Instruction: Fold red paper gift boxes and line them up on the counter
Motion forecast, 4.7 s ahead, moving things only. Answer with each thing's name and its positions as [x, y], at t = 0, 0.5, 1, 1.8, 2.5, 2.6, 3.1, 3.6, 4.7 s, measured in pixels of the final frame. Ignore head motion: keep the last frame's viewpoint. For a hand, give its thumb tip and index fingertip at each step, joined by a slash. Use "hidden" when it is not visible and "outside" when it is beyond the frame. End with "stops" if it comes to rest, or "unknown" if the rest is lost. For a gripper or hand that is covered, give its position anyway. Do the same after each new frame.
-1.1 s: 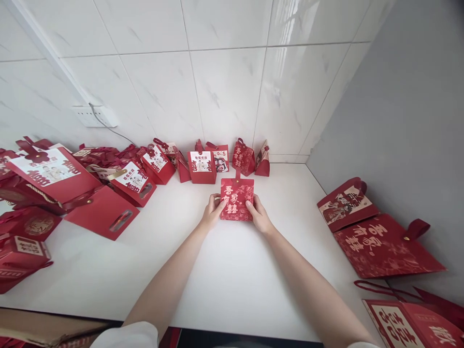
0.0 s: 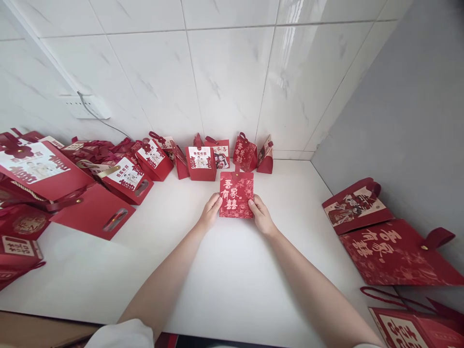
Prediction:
left hand: [222, 198]/[224, 203] [217, 195]/[223, 191] [220, 199]/[226, 193] [229, 206]/[228, 193] [216, 194]/[216, 195] [217, 195]/[216, 194] [220, 198]/[220, 201] [228, 209]/[227, 196] [223, 202]/[225, 200]
right hand: [251, 200]/[244, 198] [244, 206]/[241, 207] [252, 198]/[247, 204] [246, 204]/[246, 191] [243, 209]/[243, 197] [245, 207]/[246, 198] [247, 204]/[248, 204] [244, 208]/[243, 199] [252, 201]/[250, 202]

